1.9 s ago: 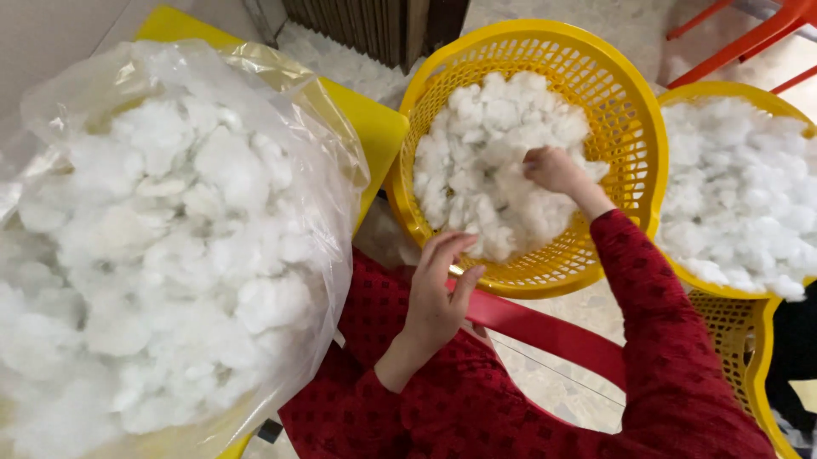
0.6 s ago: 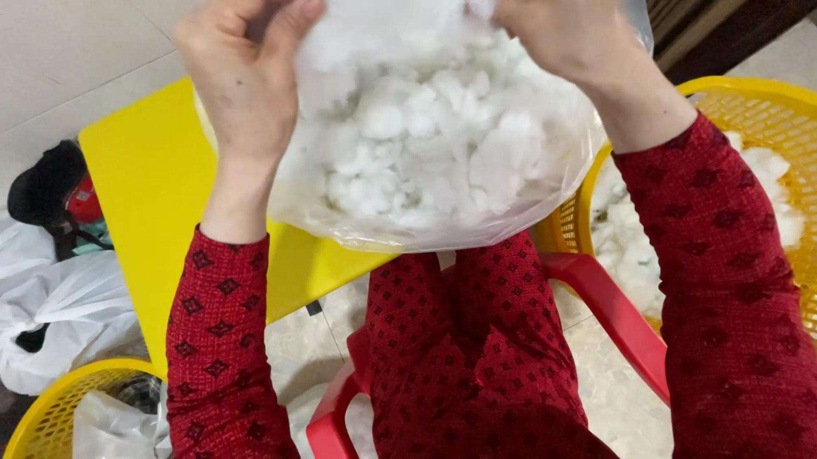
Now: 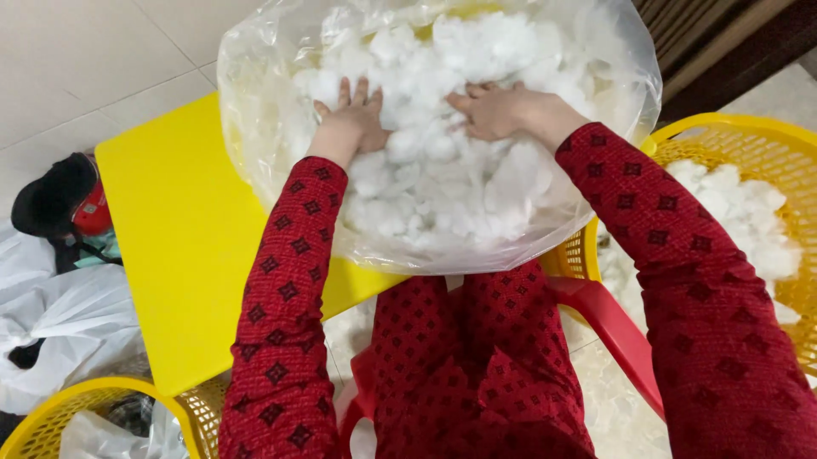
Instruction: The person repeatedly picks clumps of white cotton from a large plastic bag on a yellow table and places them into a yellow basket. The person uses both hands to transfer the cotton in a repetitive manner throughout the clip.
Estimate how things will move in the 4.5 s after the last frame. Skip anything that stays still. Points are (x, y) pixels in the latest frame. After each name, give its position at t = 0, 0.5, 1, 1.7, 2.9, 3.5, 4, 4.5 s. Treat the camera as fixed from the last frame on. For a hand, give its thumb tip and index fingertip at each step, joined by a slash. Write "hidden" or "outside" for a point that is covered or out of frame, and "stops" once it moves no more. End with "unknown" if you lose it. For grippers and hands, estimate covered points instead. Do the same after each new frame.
left hand: (394, 133)/(382, 84) (514, 137)/(526, 62) (663, 322)/(671, 294) (655, 326)/(665, 293) (303, 180)/(296, 113) (379, 210)/(363, 141) (369, 206)/(348, 137) (649, 332)/(671, 293)
right hand: (460, 131)/(447, 90) (682, 121)/(677, 103) (628, 281)/(651, 251) (618, 321)/(616, 312) (407, 161)/(390, 138) (418, 192)/(385, 144) (418, 182)/(396, 118) (758, 239)/(780, 184)

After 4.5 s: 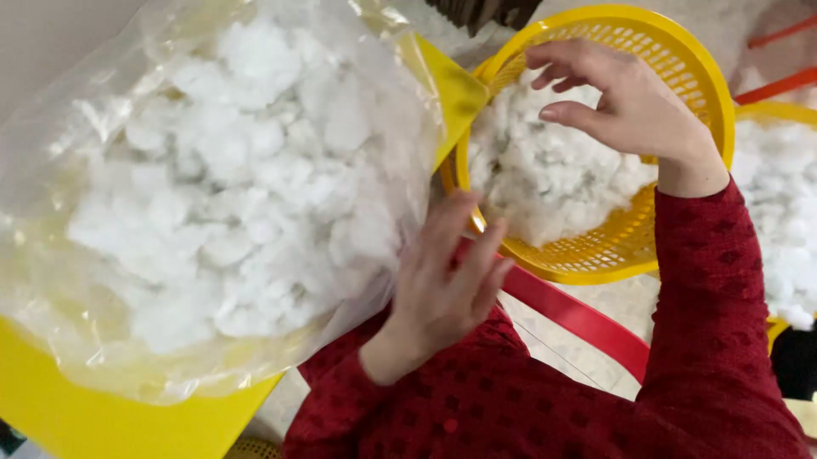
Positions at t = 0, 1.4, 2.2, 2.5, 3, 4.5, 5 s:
left hand: (495, 251)/(487, 212) (549, 202)/(535, 161) (170, 213)/(136, 172) (162, 217)/(106, 155) (502, 239)/(507, 215) (56, 256)/outside (195, 215)/(166, 174)
right hand: (545, 119)/(534, 65) (552, 207)/(542, 164) (195, 190)/(139, 143) (285, 156)/(213, 89) (513, 189)/(523, 167) (172, 165)/(149, 123) (231, 190)/(197, 151)

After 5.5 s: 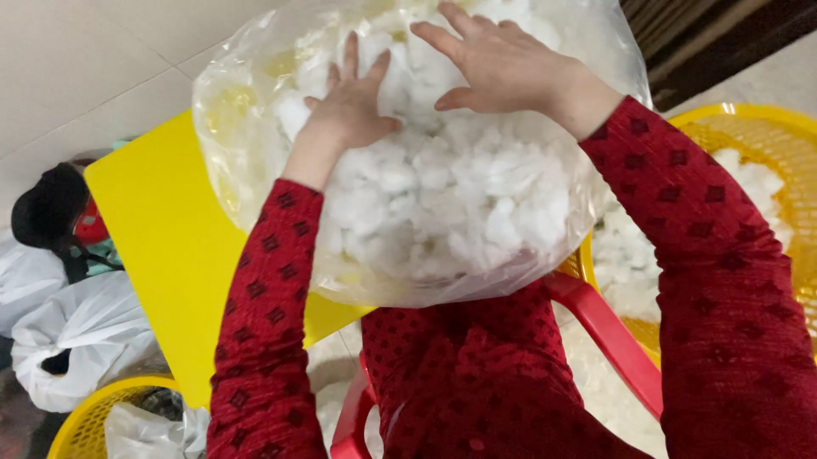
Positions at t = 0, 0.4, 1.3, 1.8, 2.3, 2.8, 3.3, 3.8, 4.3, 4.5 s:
white cotton clump: hidden hidden (674, 170) (690, 196) (690, 209) (244, 129) hidden hidden hidden hidden
left hand: (394, 134)/(383, 58) (458, 118)/(459, 40) (669, 251)/(688, 232) (686, 213)/(667, 188) (696, 219)/(690, 183) (280, 133)/(266, 108) (350, 172)/(337, 117) (324, 134)/(307, 82) (634, 259)/(652, 240) (607, 257)/(616, 243)
right hand: (447, 114)/(422, 34) (731, 197)/(733, 133) (655, 173)/(666, 164) (679, 228)/(689, 216) (680, 237)/(707, 183) (460, 116)/(454, 99) (433, 151)/(419, 119) (544, 169)/(513, 122) (615, 254)/(635, 215) (580, 258)/(612, 225)

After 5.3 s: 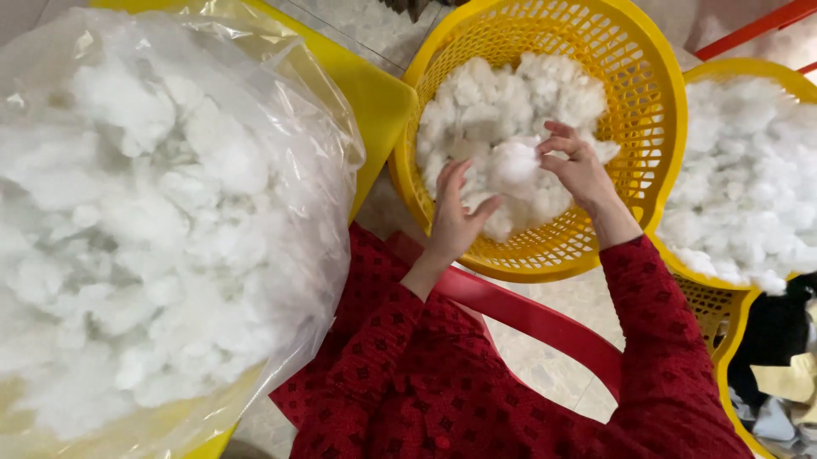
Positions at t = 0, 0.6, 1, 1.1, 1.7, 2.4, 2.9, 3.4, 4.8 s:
white cotton clump: (516, 163) (196, 354) outside (33, 188) (8, 268) outside hidden hidden hidden
left hand: (500, 199)/(469, 157) (176, 371)/(144, 339) outside (16, 405)/outside outside outside (107, 268)/(47, 214) (50, 284)/(27, 247) (266, 296)/(289, 221)
right hand: (539, 164)/(536, 158) (213, 353)/(157, 312) (52, 223)/outside (55, 218)/outside (112, 122)/(70, 79) (24, 190)/outside (197, 251)/(95, 204) (274, 176)/(263, 131) (336, 231)/(309, 218)

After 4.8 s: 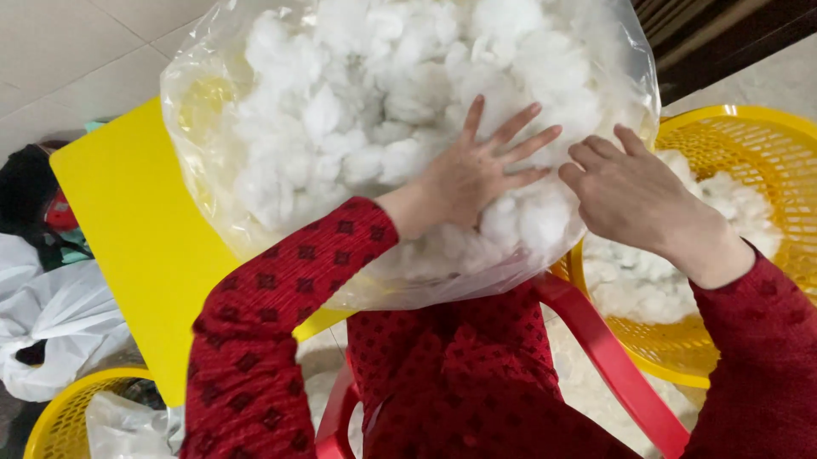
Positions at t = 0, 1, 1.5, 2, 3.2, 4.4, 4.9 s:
left hand: (474, 220)/(542, 167) (405, 127)/(414, 69) (475, 173)/(484, 133) (666, 296)/(685, 279) (547, 211)/(582, 168) (638, 284)/(662, 254) (606, 276)/(608, 249)
right hand: (585, 190)/(566, 170) (511, 179)/(465, 129) (602, 188)/(603, 156) (724, 273)/(750, 253) (603, 222)/(641, 158) (692, 272)/(705, 244) (595, 294)/(591, 287)

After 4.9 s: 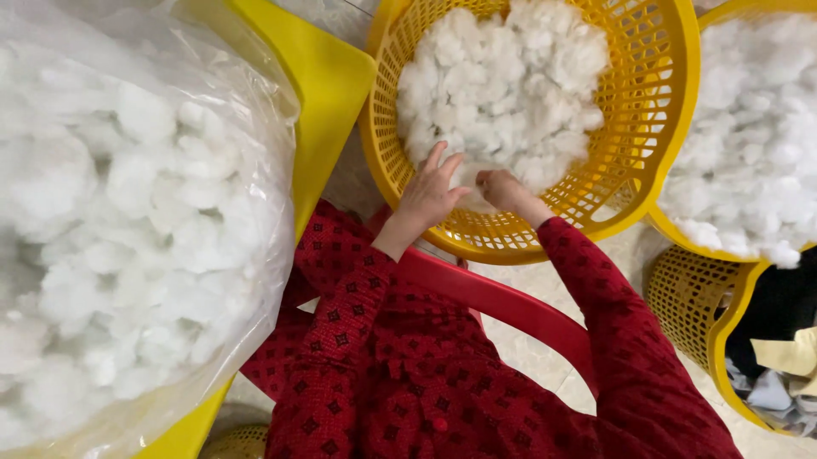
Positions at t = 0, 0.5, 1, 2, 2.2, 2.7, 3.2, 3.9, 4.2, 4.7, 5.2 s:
white cotton clump: (472, 185) (265, 264) hidden hidden hidden hidden hidden hidden hidden hidden hidden
left hand: (467, 189)/(459, 155) (257, 265)/(239, 239) (106, 272)/outside (467, 228)/(471, 194) (458, 214)/(454, 181) (404, 238)/(387, 194) (122, 268)/outside outside (440, 273)/(455, 250) (455, 209)/(441, 185) (172, 338)/(107, 317)
right hand: (483, 188)/(478, 181) (302, 276)/(235, 208) (78, 289)/outside (462, 209)/(453, 184) (459, 200)/(454, 177) (400, 283)/(369, 196) (113, 262)/outside (274, 216)/(244, 139) (476, 198)/(476, 177) (499, 201)/(486, 180) (248, 351)/(130, 292)

